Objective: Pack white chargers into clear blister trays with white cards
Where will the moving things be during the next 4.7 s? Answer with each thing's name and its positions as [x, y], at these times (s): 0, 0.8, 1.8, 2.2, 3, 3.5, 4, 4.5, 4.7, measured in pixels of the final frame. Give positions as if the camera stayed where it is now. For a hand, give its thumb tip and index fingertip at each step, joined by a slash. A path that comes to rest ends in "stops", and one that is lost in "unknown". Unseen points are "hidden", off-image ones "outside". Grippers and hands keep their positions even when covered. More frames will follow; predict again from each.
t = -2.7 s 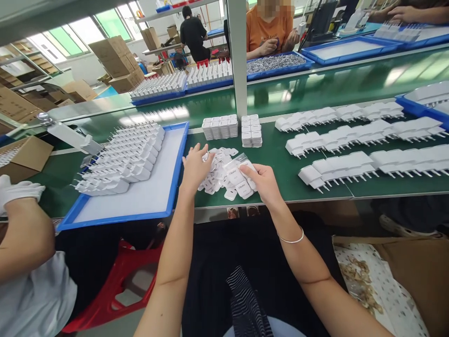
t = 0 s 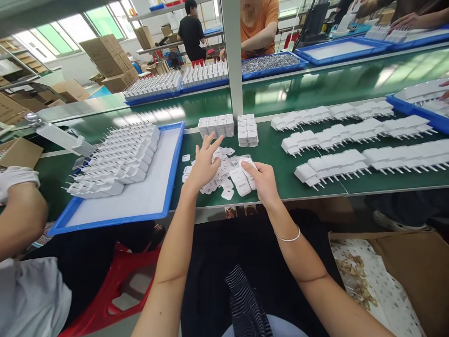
bunch of white cards on clear plastic film: [243, 176] [240, 177] [238, 183] [238, 185] [258, 164] [272, 154] [260, 127] [253, 118] [258, 115]
small white square card: hidden hidden hidden hidden hidden [265, 151] [254, 126] [252, 117] [251, 114]
left hand: [218, 157]/[227, 137] [235, 164]/[245, 159] [243, 174]/[244, 168] [238, 164]/[237, 177] [234, 166]/[236, 145] [242, 161]/[246, 155] [240, 164]/[246, 144] [214, 161]/[228, 143] [209, 162]/[224, 161]
right hand: [242, 162]/[248, 177] [229, 179]/[233, 172] [231, 179]/[236, 184] [234, 181]/[238, 186] [262, 160]/[255, 159] [280, 146]/[278, 151] [266, 119]/[264, 117] unknown

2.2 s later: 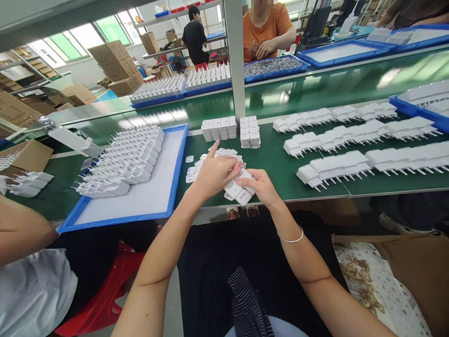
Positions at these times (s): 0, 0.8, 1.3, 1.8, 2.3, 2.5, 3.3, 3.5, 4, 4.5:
bunch of white cards on clear plastic film: [240, 185] [260, 164] [274, 154] [262, 129] [255, 120] [260, 117] [257, 116] [258, 116] [259, 117] [259, 120]
small white square card: hidden hidden [267, 152] [256, 128] [254, 119] [253, 116] [247, 121] [247, 120] [251, 121] [264, 146]
left hand: [240, 164]/[239, 177] [236, 167]/[238, 146] [244, 161]/[248, 155] [243, 164]/[248, 145] [216, 161]/[230, 144] [212, 162]/[226, 162] [234, 160]/[222, 136] [221, 143]/[226, 145] [222, 153]/[207, 132] [221, 163]/[229, 152]
right hand: [236, 181]/[241, 186] [264, 160]/[257, 159] [282, 147]/[279, 151] [268, 121]/[266, 118] unknown

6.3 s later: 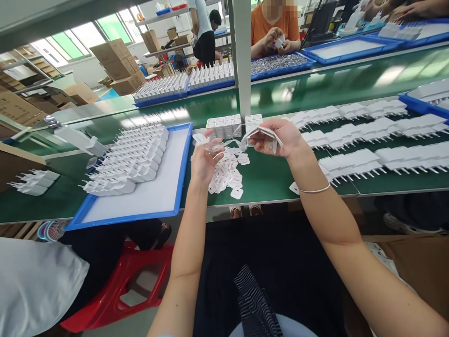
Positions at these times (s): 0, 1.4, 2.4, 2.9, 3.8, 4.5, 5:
bunch of white cards on clear plastic film: [262, 137] [271, 113] [281, 113] [283, 110] [279, 119] [282, 114] [287, 109]
left hand: [211, 138]/[212, 132] [228, 160]/[224, 144] [245, 145]/[248, 140] [221, 148]/[221, 136] [230, 163]/[229, 167] [219, 159]/[219, 158] [272, 100]/[273, 102]
right hand: [258, 128]/[253, 129] [272, 107]/[272, 107] [282, 97]/[277, 106] [282, 97]/[278, 106] [280, 99]/[279, 112] [288, 101]/[282, 105] [286, 103]/[289, 112]

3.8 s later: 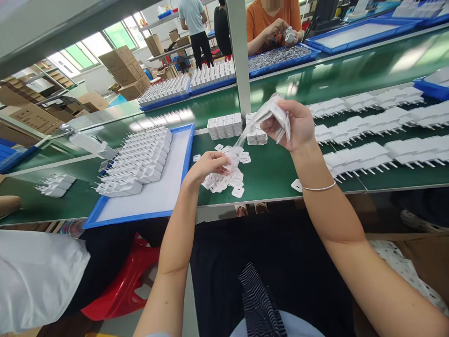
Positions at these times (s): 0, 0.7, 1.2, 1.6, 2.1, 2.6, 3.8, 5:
bunch of white cards on clear plastic film: [276, 116] [279, 111] [282, 106] [353, 82] [364, 94] [307, 193] [317, 213] [307, 201]
left hand: [230, 162]/[229, 166] [220, 159]/[220, 158] [266, 98]/[268, 99] [261, 130]/[260, 121] [254, 171]/[253, 170] [298, 207]/[310, 179] [313, 197]/[314, 206] [314, 201]/[319, 188]
right hand: [276, 96]/[276, 109] [284, 97]/[279, 101] [281, 100]/[286, 109] [390, 52]/[344, 69] [397, 79]/[373, 85] [305, 202]/[304, 200] [309, 212]/[307, 209] [300, 205]/[306, 214]

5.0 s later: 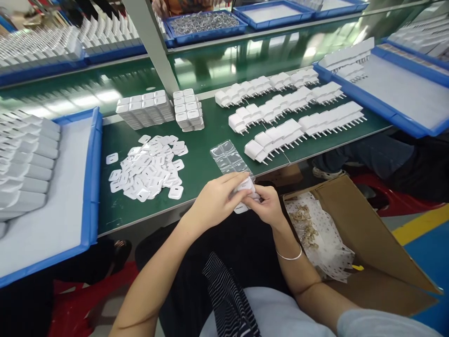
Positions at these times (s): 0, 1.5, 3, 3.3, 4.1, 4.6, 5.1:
bunch of white cards on clear plastic film: [245, 192] [249, 185] stops
left hand: [249, 191]/[253, 177] [244, 192]/[251, 173] [244, 163]/[245, 169] [153, 139]/[162, 149] [241, 195]/[247, 180] [247, 194]/[247, 175] [247, 191]/[249, 177]
right hand: [240, 197]/[246, 204] [257, 178]/[250, 192] [246, 188]/[246, 184] [251, 188]/[251, 185] [246, 185]/[245, 182] [252, 187]/[247, 186] [252, 188]/[248, 196]

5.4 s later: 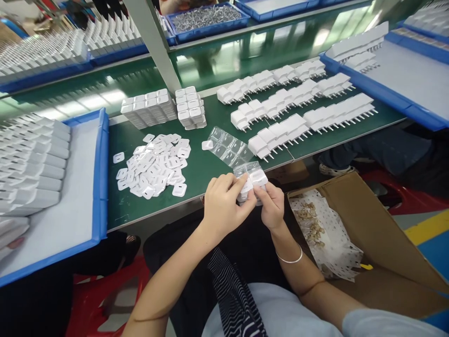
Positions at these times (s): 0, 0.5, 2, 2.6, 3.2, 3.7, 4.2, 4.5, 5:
bunch of white cards on clear plastic film: [252, 183] [251, 182] [248, 193] [248, 194] [252, 187] [255, 182] [271, 182] [271, 183] [254, 189]
small white square card: [207, 145] [207, 145] [207, 145] [207, 145] [207, 145] [207, 145] [177, 155] [162, 160] hidden
left hand: [251, 188]/[249, 177] [250, 188]/[247, 177] [256, 182]/[260, 176] [254, 188]/[259, 179] [204, 132]/[214, 128] [181, 165]/[187, 151] [198, 157]/[203, 162] [158, 154]/[164, 157] [252, 190]/[255, 176]
right hand: [255, 186]/[254, 199] [254, 185]/[254, 199] [240, 190]/[240, 189] [244, 190]/[245, 192] [252, 189]/[253, 190] [254, 183]/[254, 185] [274, 180]/[278, 186] [273, 180]/[276, 186] [252, 186]/[249, 181]

